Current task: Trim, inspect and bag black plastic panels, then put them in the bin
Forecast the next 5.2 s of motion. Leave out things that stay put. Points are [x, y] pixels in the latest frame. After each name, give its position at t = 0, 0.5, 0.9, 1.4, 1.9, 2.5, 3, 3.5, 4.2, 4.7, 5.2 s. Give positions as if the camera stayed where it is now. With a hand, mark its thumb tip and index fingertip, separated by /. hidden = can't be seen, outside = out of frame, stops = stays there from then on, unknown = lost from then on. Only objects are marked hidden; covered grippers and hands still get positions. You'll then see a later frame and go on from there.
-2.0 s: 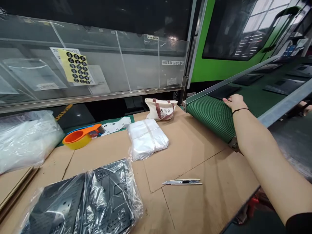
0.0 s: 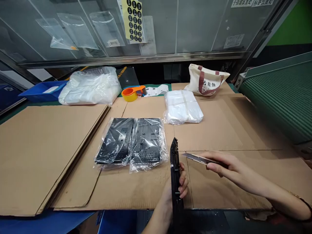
black vented plastic panel: [176, 182] [177, 186] [178, 185] [177, 184] [178, 184] [177, 184] [188, 185] [185, 133] [201, 132] stops
silver utility knife: [200, 159] [188, 151] [188, 149] [186, 160] [189, 150] [189, 155] [217, 145] [211, 148] [203, 152] stops
left hand: [179, 169]/[182, 168] [179, 168]/[183, 170] [179, 166]/[184, 170] [181, 166]/[185, 170] [182, 167]/[185, 170] [181, 167]/[185, 170] [178, 166]/[179, 163] [179, 141]/[179, 138] [184, 144]/[170, 128] stops
right hand: [205, 163]/[193, 157] [198, 154]/[188, 147] [199, 156]/[189, 147] [200, 162]/[188, 154] [200, 156]/[191, 148] [200, 159]/[190, 151] [216, 150]/[208, 141] [204, 140]/[200, 144] [226, 124]/[217, 125] [229, 125]/[217, 126] [229, 124]/[217, 126]

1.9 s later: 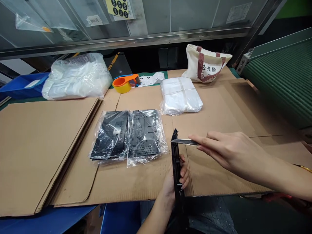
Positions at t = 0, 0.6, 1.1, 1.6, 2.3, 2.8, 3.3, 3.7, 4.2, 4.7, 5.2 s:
black vented plastic panel: [177, 175] [177, 176] [188, 176] [184, 124] [201, 122] [202, 122] [203, 121] [202, 120] [199, 120] [196, 123] [201, 123]
silver utility knife: [188, 142] [188, 148] [218, 134] [211, 138] [203, 143] stops
left hand: [181, 158]/[185, 161] [181, 159]/[184, 161] [177, 158]/[178, 155] [177, 133]/[177, 129] [183, 136]/[167, 119] [184, 136]/[167, 119] [184, 136]/[169, 119] [183, 133]/[169, 118] [180, 131]/[169, 118] [178, 132]/[167, 122] [180, 137]/[166, 120]
right hand: [201, 148]/[191, 139] [201, 151]/[189, 143] [217, 140]/[209, 131] [205, 129]/[199, 134] [228, 112]/[218, 113] [231, 112]/[218, 114] [231, 112]/[217, 114] [231, 113]/[216, 115] [231, 112]/[212, 117] [212, 124]/[210, 120] [216, 123]/[227, 105]

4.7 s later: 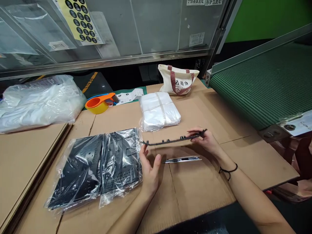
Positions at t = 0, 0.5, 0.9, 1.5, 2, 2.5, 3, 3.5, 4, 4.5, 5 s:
black vented plastic panel: [175, 140] [178, 140] [180, 139] [180, 139] [181, 139] [178, 140] [176, 140] [173, 144] [182, 126] [198, 113] [190, 119]
left hand: [156, 153]/[146, 142] [159, 158]/[142, 143] [163, 160]/[141, 144] [166, 161]/[142, 143] [162, 159]/[143, 142] [159, 158]/[141, 142] [159, 160]/[140, 143] [152, 161]/[138, 142] [159, 158]/[147, 142] [188, 180]/[196, 178] [151, 125]/[154, 126]
right hand: [190, 138]/[188, 133] [192, 137]/[198, 120] [196, 135]/[207, 118] [195, 131]/[202, 116] [197, 132]/[205, 116] [195, 135]/[207, 120] [194, 133]/[200, 118] [188, 142]/[188, 134] [203, 123]/[196, 126] [205, 122]/[204, 118] [197, 128]/[195, 126]

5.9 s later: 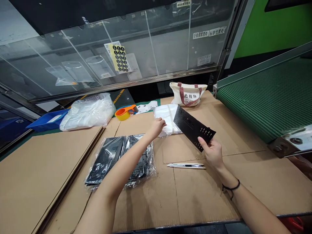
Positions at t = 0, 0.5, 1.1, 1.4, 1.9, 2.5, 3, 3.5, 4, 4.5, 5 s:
black vented plastic panel: [194, 128] [187, 132] [182, 133] [186, 132] [185, 167] [192, 161] [192, 163] [185, 163] [180, 163] [188, 150] [195, 147]
clear plastic bag: [166, 120] [165, 121] [163, 122] [162, 120] [165, 127] [164, 129] [164, 131] [165, 133] [165, 136] [184, 142] [194, 146]
left hand: [164, 124]/[164, 126] [167, 123]/[165, 126] [162, 114]/[162, 117] [159, 119]/[158, 115] [166, 128]/[167, 136] [164, 135]/[164, 135] [165, 142]/[171, 137] [171, 143]/[177, 133] [175, 148]/[183, 137] [193, 168]/[200, 154] [187, 183]/[191, 171]
right hand: [199, 137]/[197, 134] [193, 143]/[192, 142] [190, 144]/[193, 151] [192, 142]/[192, 143] [211, 167]/[205, 165] [208, 172]/[209, 167] [205, 174]/[203, 167] [194, 175]/[192, 169] [190, 178]/[188, 171] [186, 177]/[187, 164] [190, 170]/[189, 166]

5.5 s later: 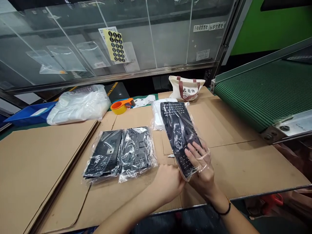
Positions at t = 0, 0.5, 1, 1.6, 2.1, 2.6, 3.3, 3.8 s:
black vented plastic panel: [182, 136] [171, 147] [153, 137] [161, 141] [130, 151] [134, 153] [131, 164] [140, 168]
clear plastic bag: [183, 138] [172, 147] [155, 136] [166, 139] [136, 150] [141, 150] [141, 159] [148, 164]
stack of bagged black panels: [136, 155] [136, 155] [136, 155] [136, 155] [136, 155] [140, 154] [140, 153] [147, 157]
left hand: [183, 175]/[181, 178] [169, 154]/[170, 145] [159, 152]/[158, 149] [167, 169]/[168, 151] [132, 150]/[129, 140] [138, 152]/[131, 140] [128, 175]/[130, 151] [142, 174]/[140, 164]
right hand: [190, 163]/[186, 152] [184, 171]/[175, 171] [189, 173]/[193, 151] [177, 144]/[177, 142] [136, 145]/[139, 142] [142, 145]/[144, 142] [141, 174]/[145, 159] [145, 171]/[147, 161]

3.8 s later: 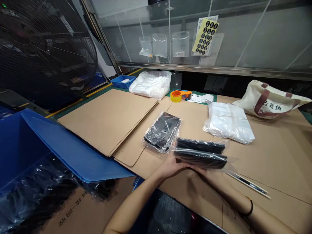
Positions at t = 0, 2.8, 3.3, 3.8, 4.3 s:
black vented plastic panel: [200, 159] [213, 134] stops
clear plastic bag: [200, 159] [189, 141] stops
stack of bagged black panels: [200, 153] [188, 142] stops
black vented plastic panel: hidden hidden [255, 137] [254, 168] [247, 154]
left hand: [192, 165]/[189, 154] [239, 186]/[244, 191] [236, 154]/[234, 148] [229, 162]/[229, 160] [222, 152]/[223, 150]

